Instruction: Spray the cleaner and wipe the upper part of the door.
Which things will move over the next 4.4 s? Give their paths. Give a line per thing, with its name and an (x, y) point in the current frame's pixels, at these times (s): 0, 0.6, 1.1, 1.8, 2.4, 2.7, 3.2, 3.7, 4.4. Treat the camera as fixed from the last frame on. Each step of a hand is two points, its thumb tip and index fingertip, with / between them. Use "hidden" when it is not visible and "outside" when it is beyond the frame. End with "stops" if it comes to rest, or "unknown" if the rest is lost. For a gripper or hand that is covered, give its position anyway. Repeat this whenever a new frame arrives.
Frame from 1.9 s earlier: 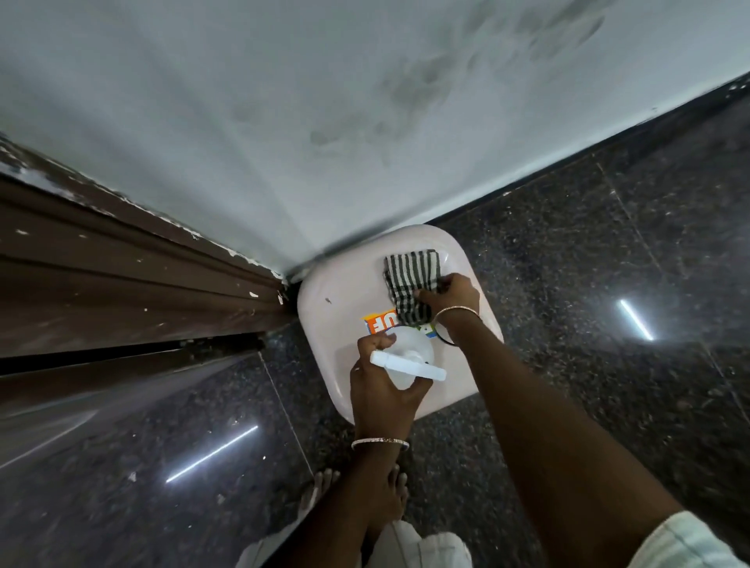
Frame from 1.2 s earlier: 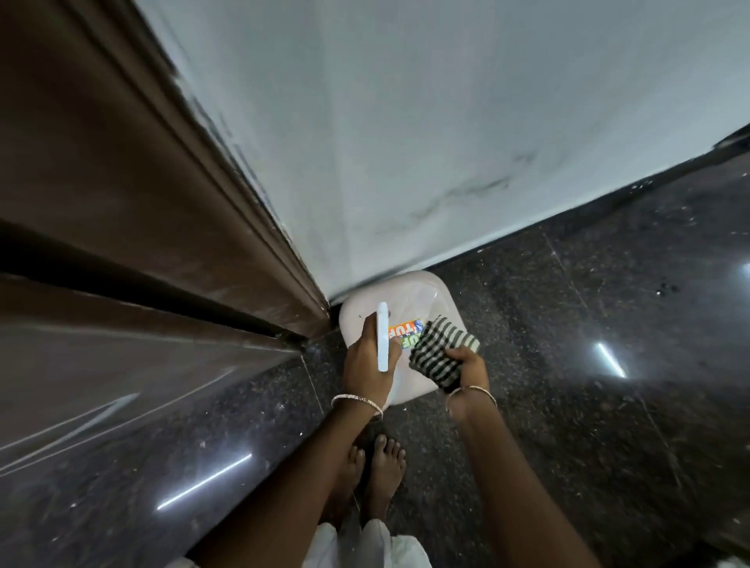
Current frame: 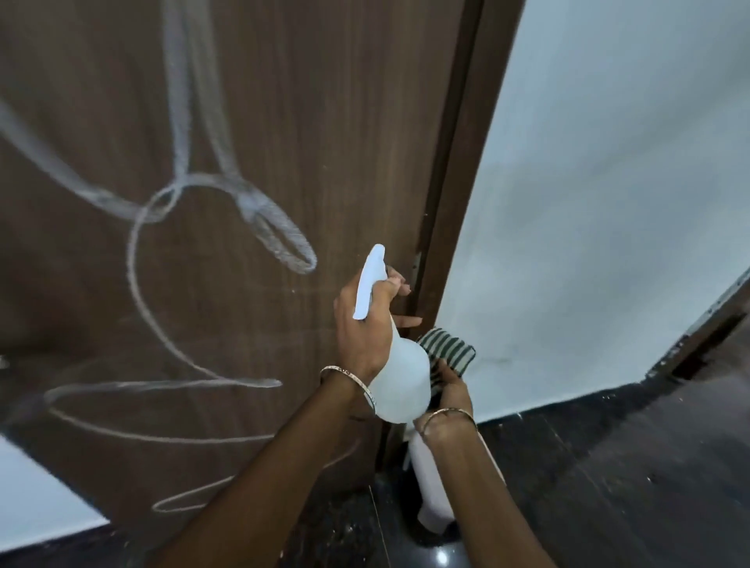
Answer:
white translucent spray bottle: (391, 351) outside hidden hidden hidden hidden hidden hidden hidden
dark and white checked rag: (444, 354) (131, 176) outside hidden hidden hidden hidden hidden hidden
left hand: (388, 282)/(403, 285) outside unknown
right hand: (433, 359)/(423, 352) (119, 194)/(76, 182) outside unknown

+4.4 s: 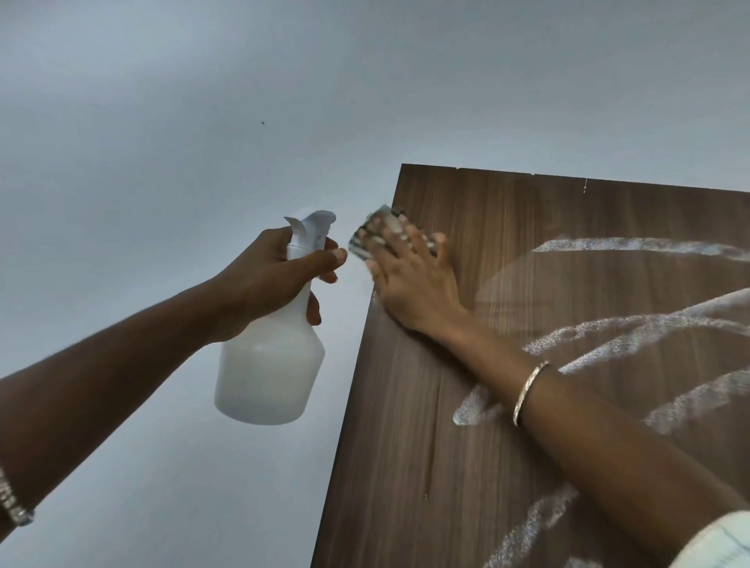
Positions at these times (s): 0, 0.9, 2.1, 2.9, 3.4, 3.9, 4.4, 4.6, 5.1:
white translucent spray bottle: (279, 331) (295, 371) (480, 333) (413, 328) (462, 330) (570, 352) (710, 381) (740, 388) outside
dark and white checked rag: (390, 238) (602, 196) (568, 245) (600, 188) (655, 200) (601, 200) outside (745, 232) outside
left hand: (345, 245)/(341, 253) (365, 274)/(363, 270) (543, 250)/(537, 263) (474, 254)/(465, 259) (528, 248)/(515, 255) (662, 265)/(628, 277) outside outside outside
right hand: (375, 261)/(369, 235) (577, 204)/(592, 174) (529, 262)/(542, 223) (571, 196)/(585, 166) (630, 200)/(639, 175) (585, 217)/(580, 185) outside (725, 249)/(718, 210) outside

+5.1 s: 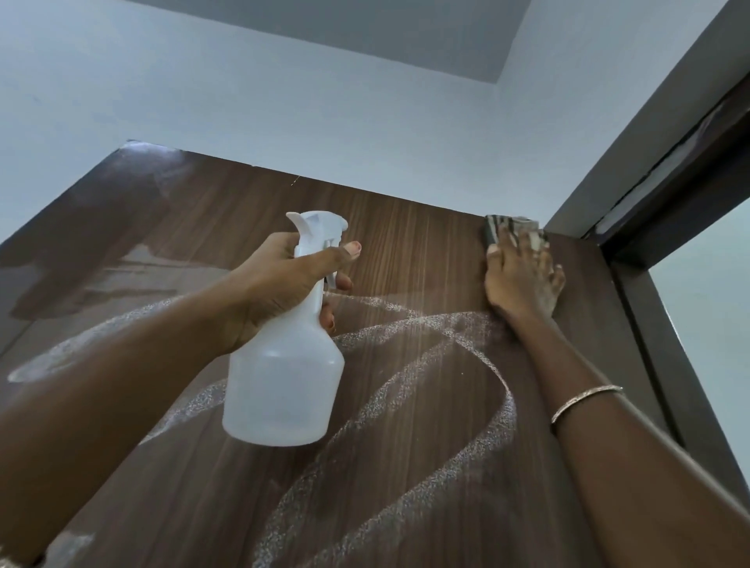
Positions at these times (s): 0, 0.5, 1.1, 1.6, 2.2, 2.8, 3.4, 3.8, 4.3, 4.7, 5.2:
white translucent spray bottle: (292, 341) (342, 356) (390, 354) (426, 345) (444, 385) (454, 431) (445, 420) (425, 426) (398, 415) (370, 413) (300, 389)
dark and white checked rag: (516, 238) (531, 226) (591, 241) (590, 233) (612, 304) (633, 370) (562, 305) (553, 301) (626, 319) (447, 291) (601, 312)
left hand: (359, 238)/(352, 254) (411, 252)/(401, 271) (457, 255)/(445, 269) (500, 252)/(482, 267) (519, 290)/(502, 300) (539, 334)/(520, 356) (522, 317)/(501, 337) (505, 321)/(486, 327) (474, 312)/(457, 331) (446, 303)/(433, 325) (380, 284)/(374, 304)
right hand: (498, 247)/(509, 224) (515, 235)/(523, 212) (574, 248)/(578, 228) (577, 241)/(581, 221) (599, 321)/(605, 289) (617, 399)/(618, 356) (555, 324)/(557, 288) (529, 312)/(539, 277) (605, 332)/(614, 304) (403, 322)/(429, 273) (571, 317)/(596, 298)

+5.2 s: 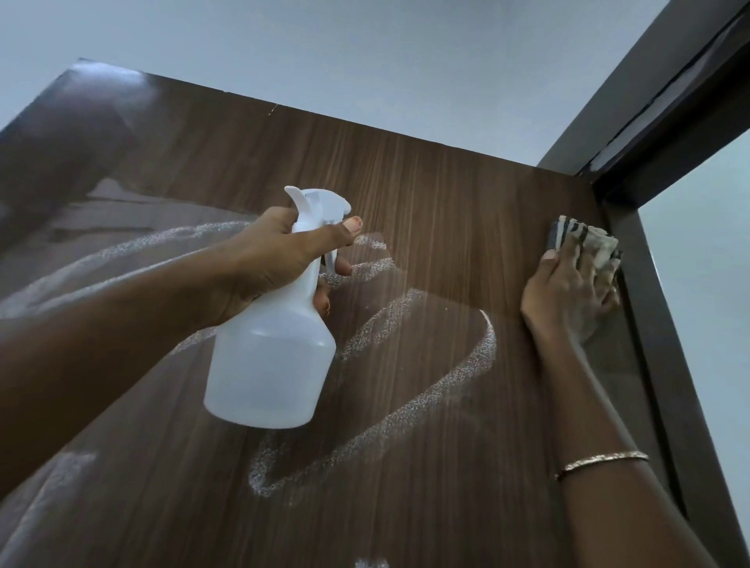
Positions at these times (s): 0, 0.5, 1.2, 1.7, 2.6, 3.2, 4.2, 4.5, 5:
white translucent spray bottle: (281, 320) (225, 303) (53, 265) outside outside outside outside outside outside
dark and white checked rag: (584, 248) (474, 211) (249, 175) (365, 195) (181, 157) (259, 182) outside outside (17, 197)
left hand: (359, 214)/(354, 237) (302, 186)/(304, 217) (134, 132)/(163, 177) (19, 118)/(67, 160) outside outside outside outside outside
right hand: (553, 253)/(580, 234) (456, 222)/(475, 196) (228, 196)/(245, 163) (331, 206)/(368, 186) (140, 168)/(182, 137) (218, 192)/(274, 180) outside outside outside/(27, 171)

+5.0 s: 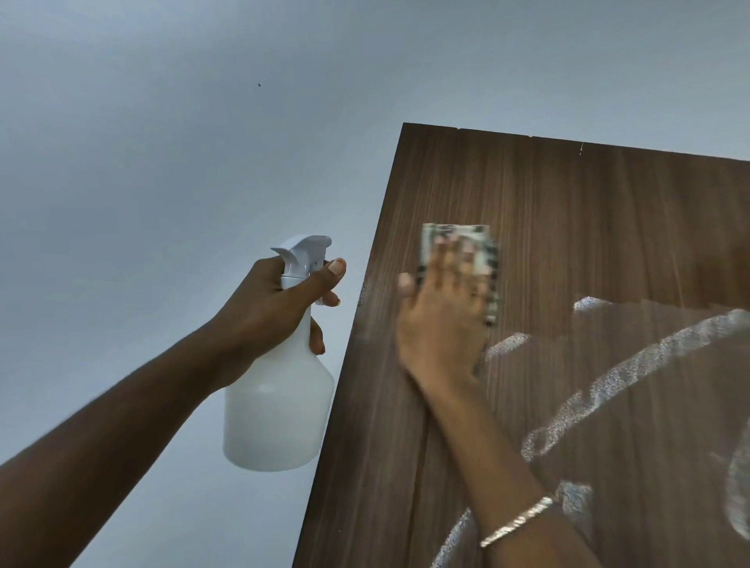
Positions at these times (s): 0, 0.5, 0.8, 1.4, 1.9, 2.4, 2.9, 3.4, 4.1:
white translucent spray bottle: (285, 363) (296, 373) (316, 367) (427, 373) (570, 411) (676, 433) outside outside outside
dark and white checked rag: (458, 263) (574, 264) (395, 249) (519, 264) (731, 287) outside (725, 305) outside outside
left hand: (340, 256)/(337, 275) (355, 263)/(351, 285) (373, 255)/(366, 284) (490, 265)/(469, 291) (634, 293)/(603, 309) outside/(690, 317) outside outside outside
right hand: (411, 271)/(450, 238) (530, 276)/(573, 256) (368, 272)/(375, 230) (477, 300)/(500, 250) (690, 310)/(717, 276) outside (721, 352)/(706, 303) outside outside

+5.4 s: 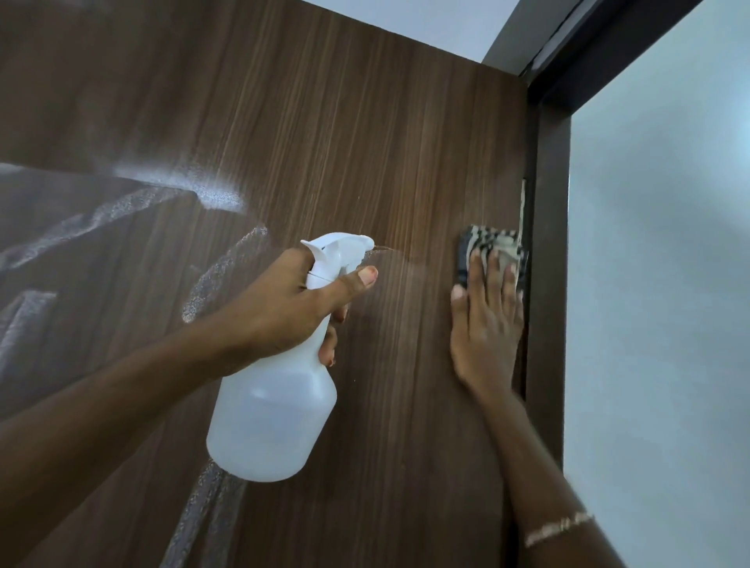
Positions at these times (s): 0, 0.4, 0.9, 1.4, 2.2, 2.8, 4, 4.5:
white translucent spray bottle: (287, 367) (268, 381) (256, 379) (205, 375) (118, 379) (73, 386) outside outside
dark and white checked rag: (491, 259) (470, 278) (417, 314) (383, 257) (307, 330) (293, 290) (245, 174) (168, 299)
left hand: (372, 269)/(366, 266) (356, 279)/(353, 269) (335, 283)/(331, 264) (286, 276)/(292, 257) (211, 276)/(234, 254) (168, 280)/(196, 264) (58, 250)/(91, 239) outside/(7, 273)
right hand: (462, 292)/(484, 256) (441, 308)/(460, 272) (384, 353)/(403, 311) (359, 302)/(372, 258) (287, 385)/(293, 333) (266, 340)/(281, 293) (228, 215)/(243, 173) (136, 352)/(154, 298)

